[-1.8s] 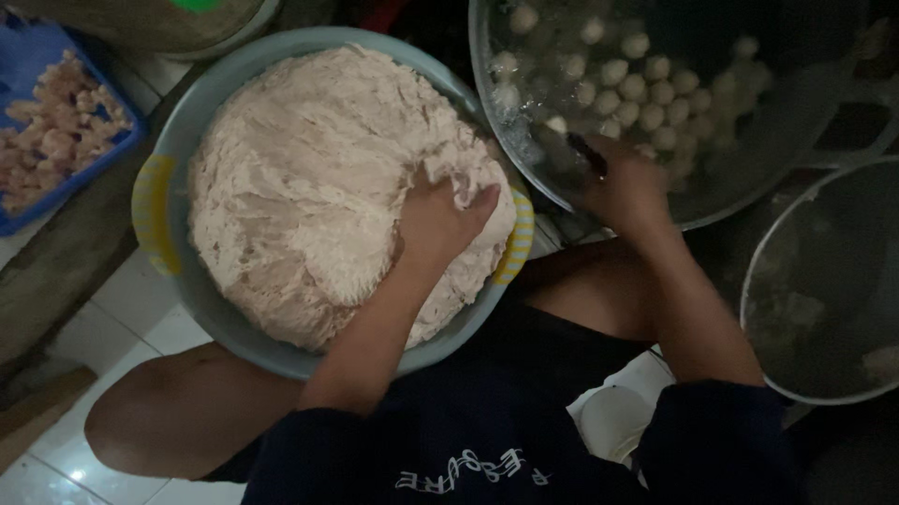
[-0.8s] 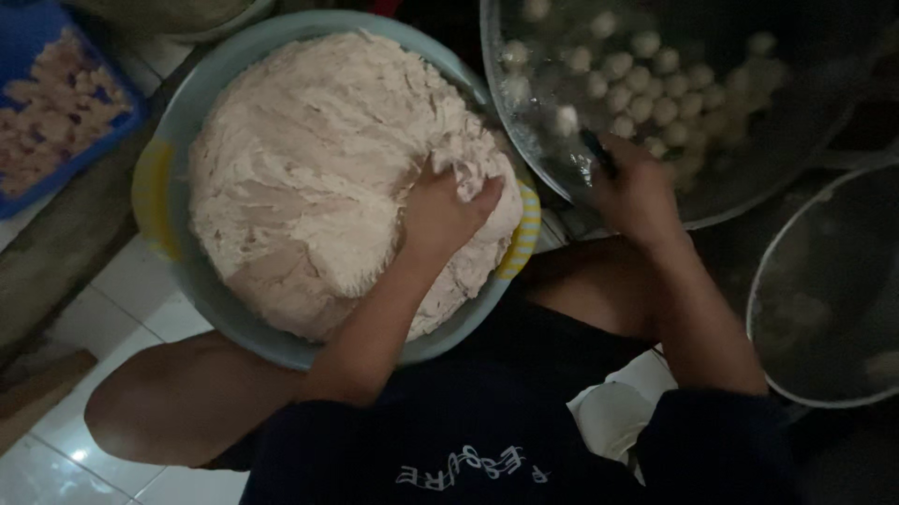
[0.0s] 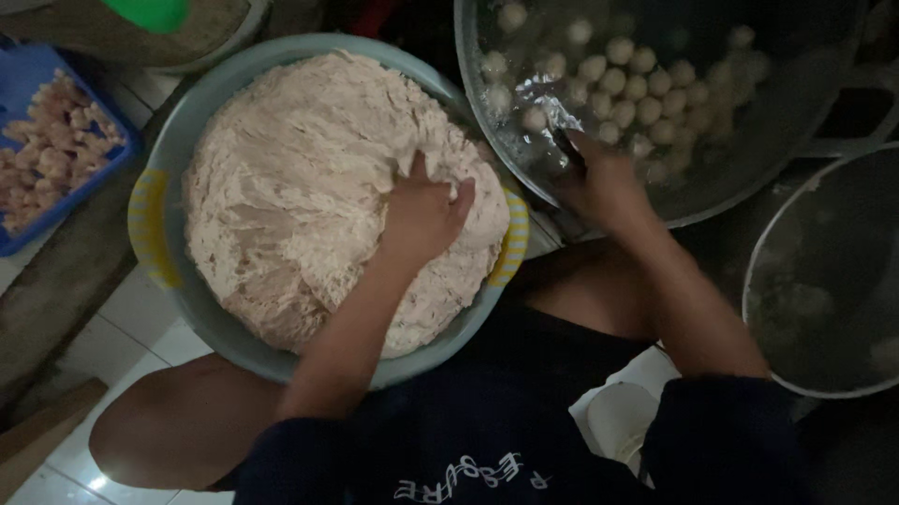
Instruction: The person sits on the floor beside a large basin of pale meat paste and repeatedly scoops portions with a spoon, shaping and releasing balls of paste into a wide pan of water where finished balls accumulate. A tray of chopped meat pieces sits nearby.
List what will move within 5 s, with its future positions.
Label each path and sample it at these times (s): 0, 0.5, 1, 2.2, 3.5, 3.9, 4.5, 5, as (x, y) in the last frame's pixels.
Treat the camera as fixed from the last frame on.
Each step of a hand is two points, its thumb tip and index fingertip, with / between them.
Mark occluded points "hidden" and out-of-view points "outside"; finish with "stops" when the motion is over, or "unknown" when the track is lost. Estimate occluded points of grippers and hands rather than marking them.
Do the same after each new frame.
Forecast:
white scoop spoon with black handle: (558, 137) (508, 193) (552, 156) (527, 180) (487, 217) (455, 230) (376, 262) (581, 145)
left hand: (471, 186)/(453, 201) (479, 189)/(459, 182) (488, 195)/(465, 179) (488, 196)/(475, 190) (459, 203)/(445, 215) (480, 223)/(461, 222) (460, 218)/(435, 204) (484, 194)/(468, 195)
right hand: (566, 173)/(565, 135) (535, 232)/(523, 192) (573, 185)/(568, 148) (556, 216)/(546, 179) (524, 257)/(506, 207) (399, 407)/(301, 362) (485, 329)/(433, 261) (604, 187)/(603, 149)

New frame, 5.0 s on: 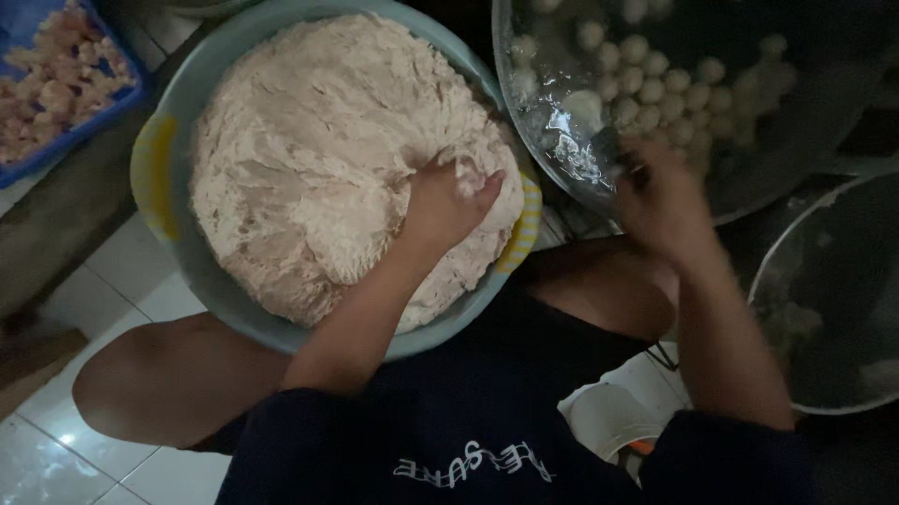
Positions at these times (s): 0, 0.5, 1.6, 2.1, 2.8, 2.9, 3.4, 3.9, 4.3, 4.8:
white scoop spoon with black handle: (603, 136) (507, 202) (525, 186) (554, 154) (508, 202) (507, 204) (604, 130) (490, 221) (597, 135) (575, 157)
left hand: (500, 175)/(484, 174) (488, 192)/(466, 179) (494, 176)/(474, 158) (497, 179)/(475, 163) (494, 171)/(482, 173) (489, 186)/(472, 176) (496, 170)/(484, 159) (479, 174)/(454, 176) (484, 239)/(438, 227) (489, 157)/(469, 155)
right hand: (621, 181)/(624, 142) (534, 237)/(518, 194) (554, 225)/(542, 187) (570, 197)/(567, 159) (529, 235)/(515, 195) (535, 239)/(515, 204) (605, 168)/(609, 134) (516, 247)/(500, 209) (598, 175)/(609, 132) (587, 194)/(591, 162)

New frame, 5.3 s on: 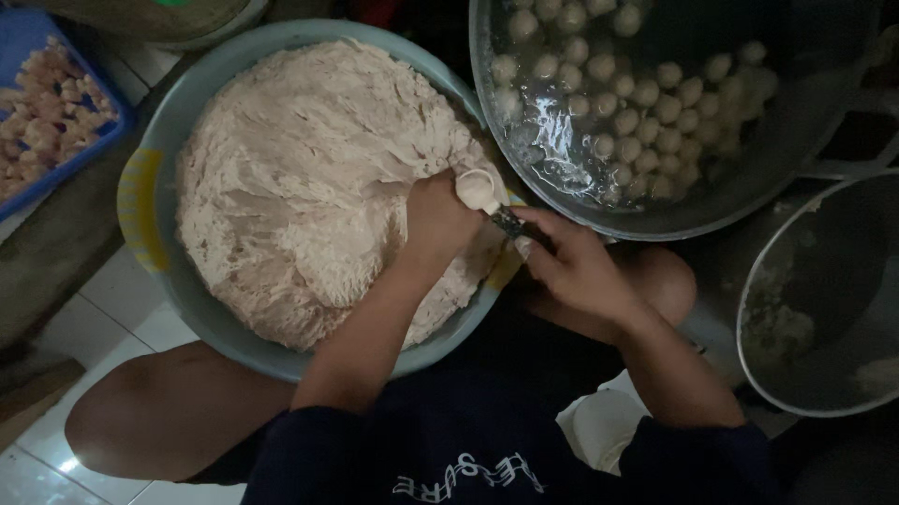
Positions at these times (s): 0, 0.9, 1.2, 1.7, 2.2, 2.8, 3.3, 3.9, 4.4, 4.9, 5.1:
white scoop spoon with black handle: (500, 213) (496, 217) (556, 159) (509, 203) (569, 157) (501, 220) (567, 135) (510, 207) (576, 156) (499, 222) (529, 191)
left hand: (484, 200)/(464, 188) (481, 195)/(466, 190) (496, 196)/(461, 183) (486, 191)/(477, 183) (500, 200)/(458, 175) (486, 199)/(469, 189) (499, 226)/(474, 191) (489, 193)/(474, 183) (501, 200)/(471, 181) (492, 204)/(470, 192) (500, 208)/(478, 188)
right hand: (524, 248)/(511, 214) (516, 248)/(502, 212) (566, 195)/(565, 154) (529, 239)/(519, 195) (581, 194)/(582, 152) (519, 248)/(507, 217) (582, 168)/(587, 135) (532, 240)/(520, 204) (593, 180)/(589, 147) (524, 252)/(508, 217) (554, 227)/(542, 192)

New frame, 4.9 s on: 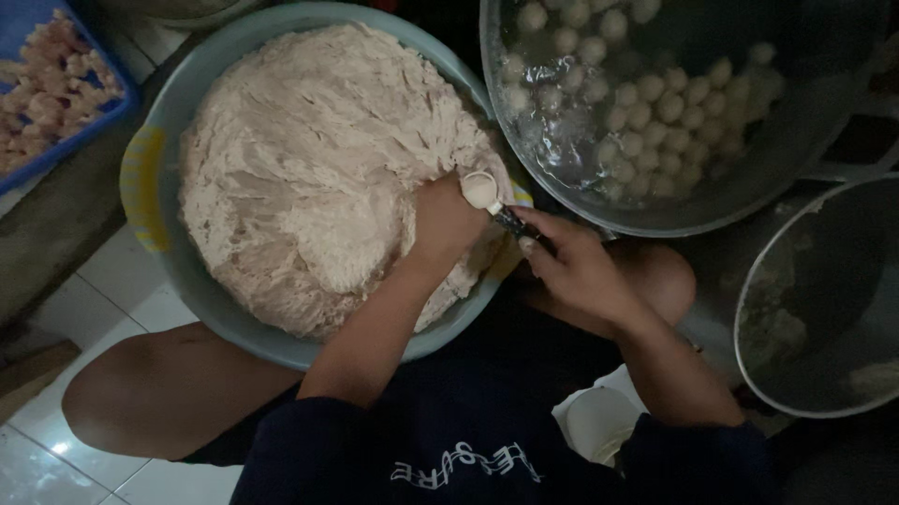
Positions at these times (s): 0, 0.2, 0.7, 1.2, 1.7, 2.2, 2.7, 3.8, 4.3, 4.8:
white scoop spoon with black handle: (503, 213) (533, 184) (529, 196) (545, 157) (590, 126) (511, 206) (573, 152) (511, 207) (584, 143) (498, 211)
left hand: (496, 196)/(474, 183) (504, 200)/(483, 179) (497, 192)/(476, 183) (452, 175)/(381, 166) (489, 169)/(466, 168) (487, 185)/(472, 180) (500, 179)/(482, 164) (494, 191)/(482, 179) (508, 196)/(470, 165) (482, 199)/(463, 188)
right hand: (526, 244)/(512, 209) (557, 221)/(546, 185) (556, 228)/(543, 186) (552, 196)/(551, 149) (593, 169)/(599, 137) (538, 238)/(522, 194) (581, 191)/(583, 157) (530, 242)/(519, 199) (595, 174)/(594, 132) (520, 242)/(505, 208)

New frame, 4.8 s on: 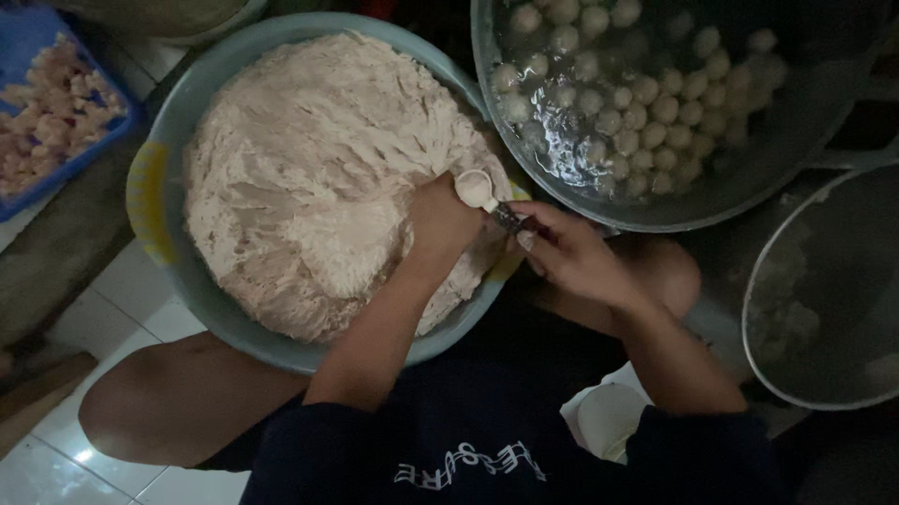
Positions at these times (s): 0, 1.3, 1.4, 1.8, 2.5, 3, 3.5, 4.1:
white scoop spoon with black handle: (499, 210) (508, 208) (526, 187) (561, 159) (572, 149) (502, 212) (574, 127) (512, 194)
left hand: (483, 198)/(464, 188) (489, 193)/(470, 187) (491, 186)/(469, 176) (495, 184)/(483, 172) (510, 195)/(481, 170) (491, 192)/(472, 184) (496, 191)/(461, 166) (495, 188)/(481, 176)
right hand: (522, 241)/(505, 207) (537, 239)/(519, 207) (553, 222)/(540, 190) (576, 192)/(574, 163) (585, 178)/(583, 140) (524, 241)/(510, 208) (585, 159)/(589, 124) (537, 230)/(526, 197)

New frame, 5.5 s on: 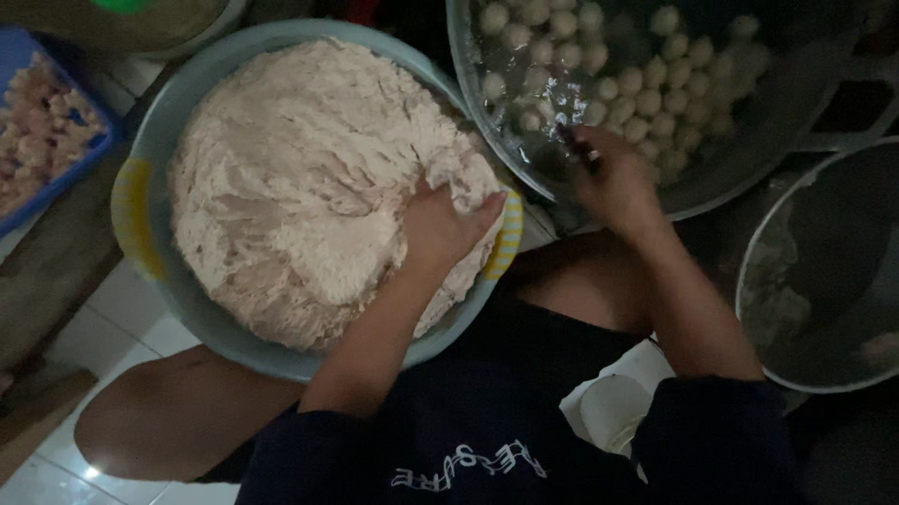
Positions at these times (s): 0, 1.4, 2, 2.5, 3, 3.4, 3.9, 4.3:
white scoop spoon with black handle: (566, 136) (581, 128) (490, 204) (563, 134) (489, 204) (551, 134) (509, 188) (492, 205)
left hand: (497, 193)/(465, 172) (456, 125)/(423, 115) (477, 191)/(462, 180) (483, 174)/(466, 159) (473, 181)/(459, 177) (445, 154)/(426, 162) (475, 180)/(461, 169) (472, 193)/(453, 186)
right hand: (576, 157)/(574, 118) (590, 160)/(596, 123) (519, 233)/(496, 194) (578, 168)/(575, 122) (510, 232)/(490, 191) (571, 171)/(562, 129) (540, 223)/(524, 183) (516, 235)/(495, 203)

